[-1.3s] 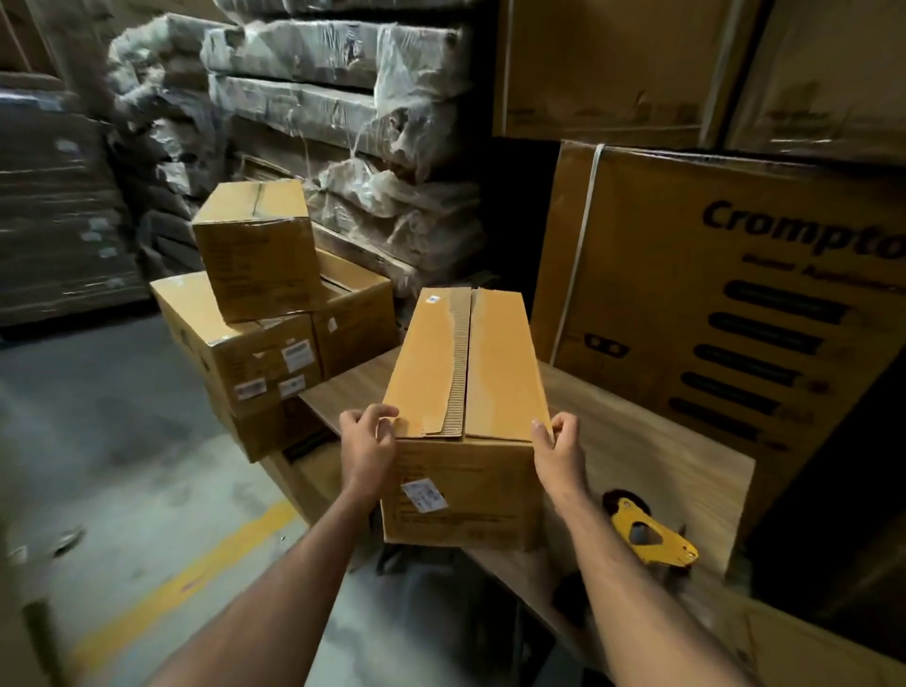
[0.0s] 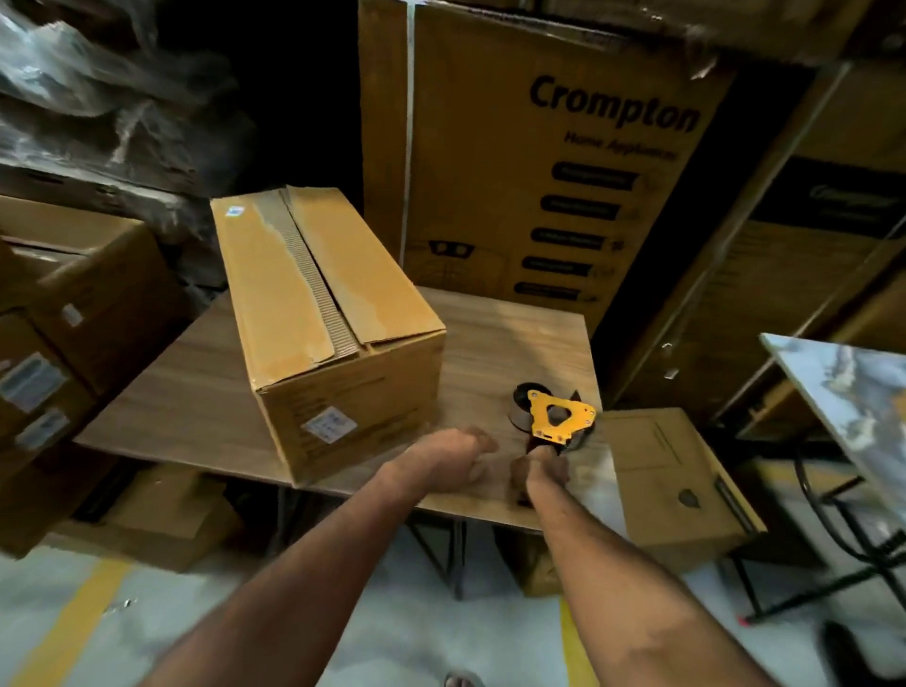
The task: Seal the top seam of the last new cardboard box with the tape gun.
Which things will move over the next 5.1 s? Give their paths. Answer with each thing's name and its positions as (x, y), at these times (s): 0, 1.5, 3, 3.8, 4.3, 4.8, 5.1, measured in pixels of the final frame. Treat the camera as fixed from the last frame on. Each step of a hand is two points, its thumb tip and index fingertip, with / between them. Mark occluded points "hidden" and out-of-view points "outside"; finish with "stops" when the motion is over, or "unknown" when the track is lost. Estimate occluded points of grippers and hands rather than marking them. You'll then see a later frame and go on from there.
yellow and black tape gun: (552, 425) (383, 193) (284, 137) (277, 171) (277, 173) (272, 174) (286, 190)
left hand: (481, 463)/(493, 441) (291, 117)/(274, 136) (283, 178)/(281, 180) (283, 195)/(272, 198) (287, 183)/(276, 201) (278, 201)/(273, 198) (286, 196)/(276, 190)
right hand: (545, 458)/(548, 465) (367, 256)/(369, 260) (304, 204)/(305, 206) (300, 230)/(302, 234) (299, 232)/(302, 237) (299, 219)/(300, 244) (311, 242)/(311, 269)

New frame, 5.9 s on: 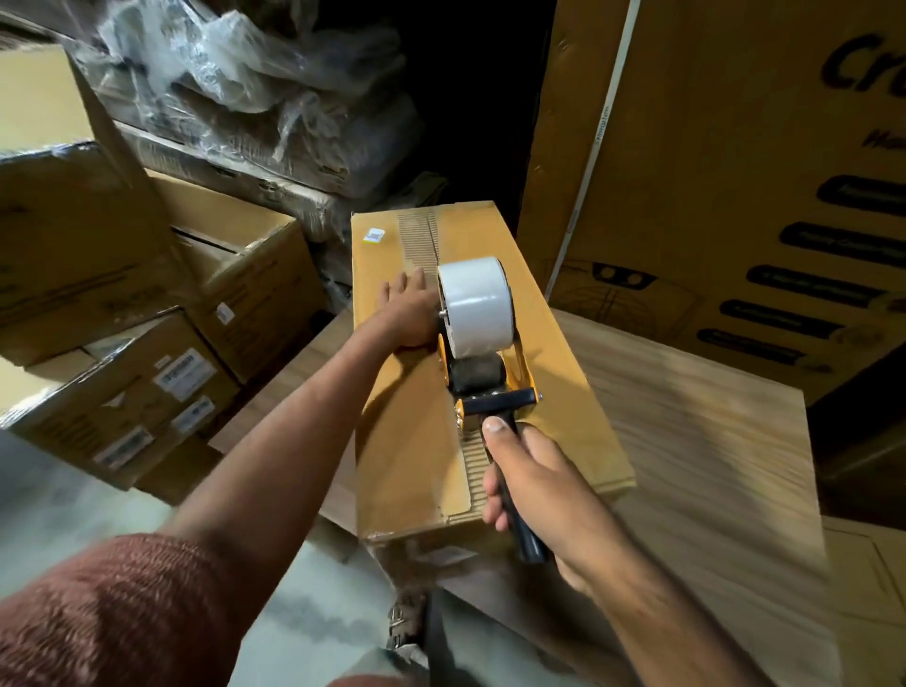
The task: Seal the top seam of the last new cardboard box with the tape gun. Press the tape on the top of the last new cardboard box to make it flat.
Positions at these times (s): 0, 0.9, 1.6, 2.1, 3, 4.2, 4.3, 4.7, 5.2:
yellow and black tape gun: (487, 382) outside (552, 663) (567, 661) (791, 631) outside outside outside hidden
left hand: (439, 320)/(437, 277) (488, 416)/(474, 367) (485, 535)/(508, 461) (497, 532)/(501, 442) (641, 640)/(646, 597) (487, 494)/(458, 388) (500, 492)/(459, 392) (470, 424)/(452, 381) (449, 354)/(445, 315)
right hand: (488, 415)/(484, 460) outside outside outside (714, 659)/(742, 660) (498, 489)/(515, 423) (504, 485)/(515, 428) (503, 443)/(492, 427) (458, 348)/(441, 329)

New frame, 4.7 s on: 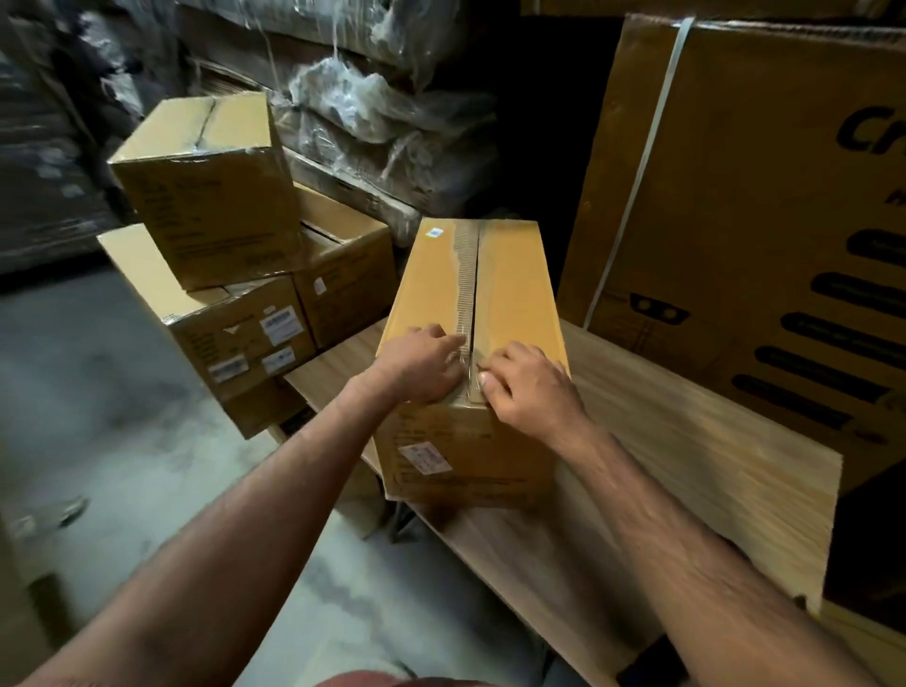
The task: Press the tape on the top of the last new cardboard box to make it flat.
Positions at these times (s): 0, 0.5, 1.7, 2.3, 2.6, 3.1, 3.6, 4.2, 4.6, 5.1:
left hand: (466, 362)/(462, 335) (468, 319)/(473, 293) (471, 224)/(472, 218) (476, 227)/(476, 214) (471, 253)/(473, 237) (471, 272)/(475, 259) (469, 289)/(477, 277) (473, 318)/(478, 296) (458, 324)/(475, 317) (453, 342)/(470, 326)
right hand: (484, 375)/(483, 369) (475, 315)/(468, 304) (480, 214)/(480, 224) (478, 241)/(480, 232) (476, 239)/(477, 227) (480, 267)/(475, 255) (481, 290)/(475, 278) (482, 318)/(474, 297) (478, 345)/(470, 344) (475, 388)/(462, 387)

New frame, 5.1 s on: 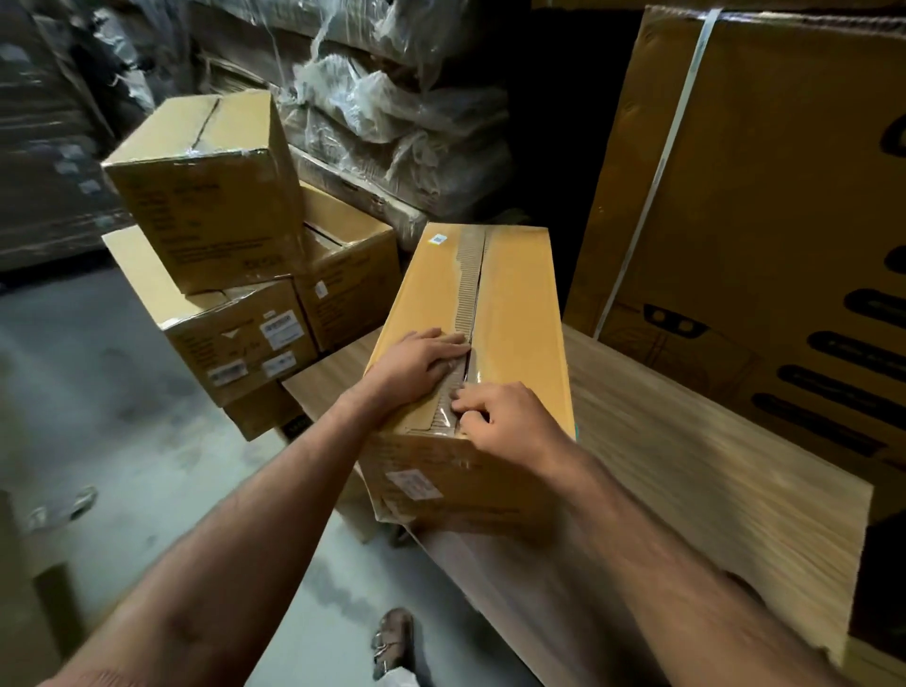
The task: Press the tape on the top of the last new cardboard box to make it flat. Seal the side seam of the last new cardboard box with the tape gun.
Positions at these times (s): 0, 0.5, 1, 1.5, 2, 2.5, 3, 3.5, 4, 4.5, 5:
brown boAt cardboard box: (471, 378) (471, 378) (464, 373) (366, 399) (355, 356) (351, 350) stops
yellow and black tape gun: hidden (744, 670) (744, 670) (744, 670) (744, 670) (744, 670) (738, 655) (571, 369) (553, 317) (543, 268) (551, 241)
left hand: (450, 360)/(469, 341) (446, 370)/(468, 352) (413, 385)/(389, 362) (435, 508)/(467, 420) (448, 407)/(455, 353) (512, 531)/(543, 495) (521, 568)/(542, 552) (572, 348)/(581, 219) (574, 276)/(539, 173) (505, 161)/(508, 177) (522, 238)/(525, 250)
right hand: (469, 414)/(456, 410) (452, 433)/(449, 425) (428, 427)/(428, 416) (476, 408)/(482, 411) (468, 446)/(501, 381) (564, 546)/(607, 528) (630, 647)/(659, 655) (555, 417)/(554, 421) (530, 371)/(534, 373) (531, 318)/(533, 328) (532, 289)/(521, 304)

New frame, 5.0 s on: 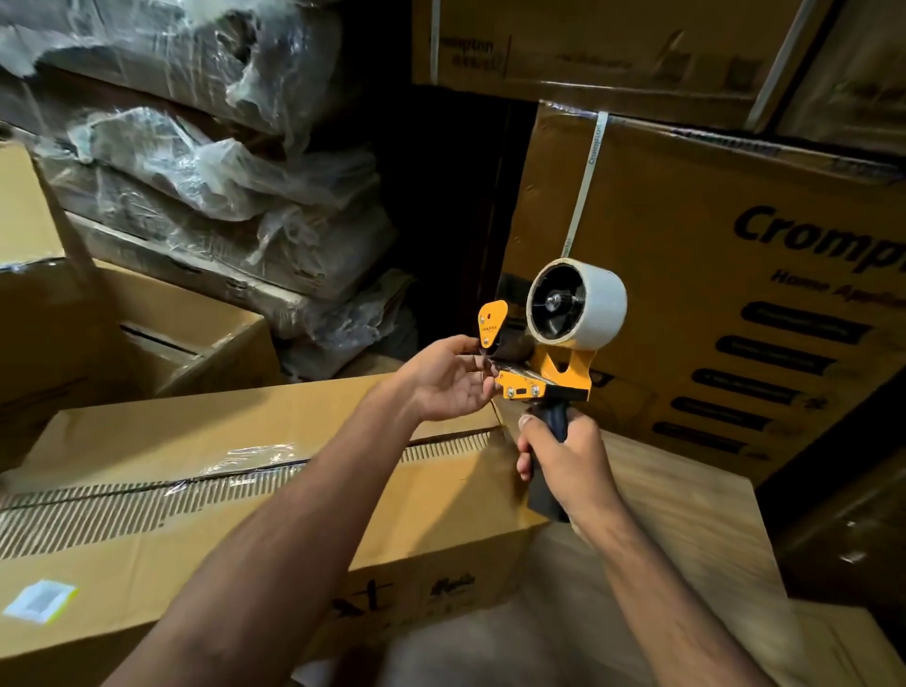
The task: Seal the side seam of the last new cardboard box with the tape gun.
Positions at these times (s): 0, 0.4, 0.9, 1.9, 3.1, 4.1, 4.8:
yellow and black tape gun: (552, 371) (568, 375) (552, 389) (543, 399) (612, 533) (610, 615) outside
left hand: (483, 347)/(492, 363) (498, 361)/(501, 374) (476, 345)/(470, 353) (472, 367)/(469, 373) (514, 541)/(505, 470) (515, 539)/(516, 453) outside/(639, 670)
right hand: (524, 416)/(520, 439) (545, 420)/(545, 436) (536, 440)/(538, 454) (532, 450)/(530, 462) (587, 587)/(589, 601) (573, 670)/(588, 686) outside

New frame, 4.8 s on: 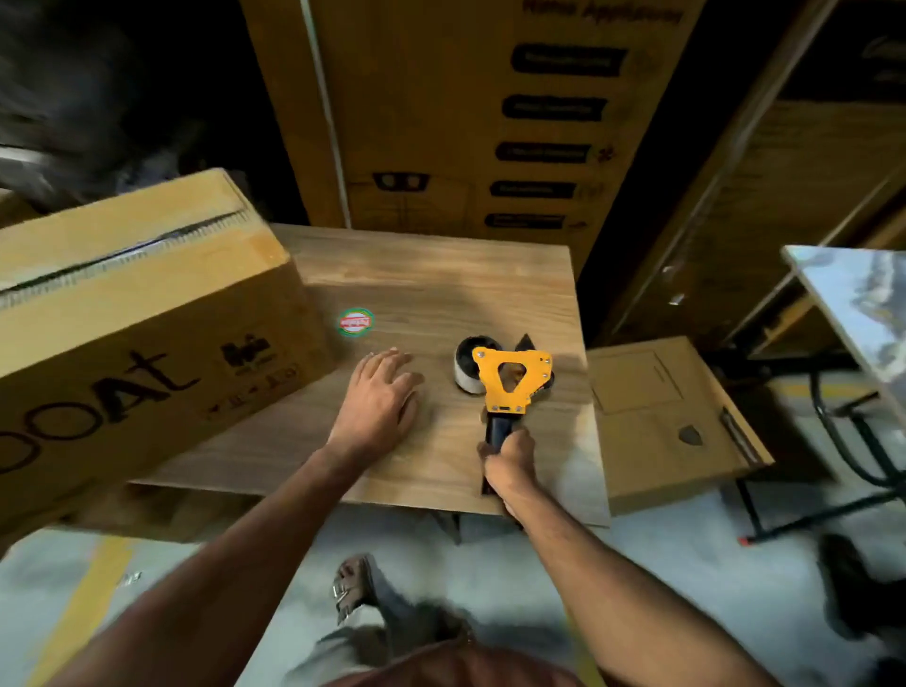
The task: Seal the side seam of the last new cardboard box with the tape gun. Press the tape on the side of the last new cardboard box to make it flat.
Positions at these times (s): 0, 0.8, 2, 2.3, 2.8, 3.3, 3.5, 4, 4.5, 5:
yellow and black tape gun: (505, 385) (499, 359) stops
left hand: (413, 394)/(416, 384) (270, 243)/(231, 211) (268, 269)/(259, 245) (262, 269)/(260, 250) (270, 270)/(265, 251) (272, 272)/(266, 251) (273, 273)/(266, 251) (307, 318)/(269, 252) (285, 337)/(262, 241) (295, 333)/(256, 239)
right hand: (475, 443)/(497, 432) (330, 332)/(334, 301) (255, 207)/(259, 181) (279, 180)/(269, 219) (274, 166)/(273, 174) (283, 204)/(264, 222) (323, 218)/(303, 228) (290, 216)/(280, 221) (270, 298)/(282, 267) (249, 260)/(262, 244)

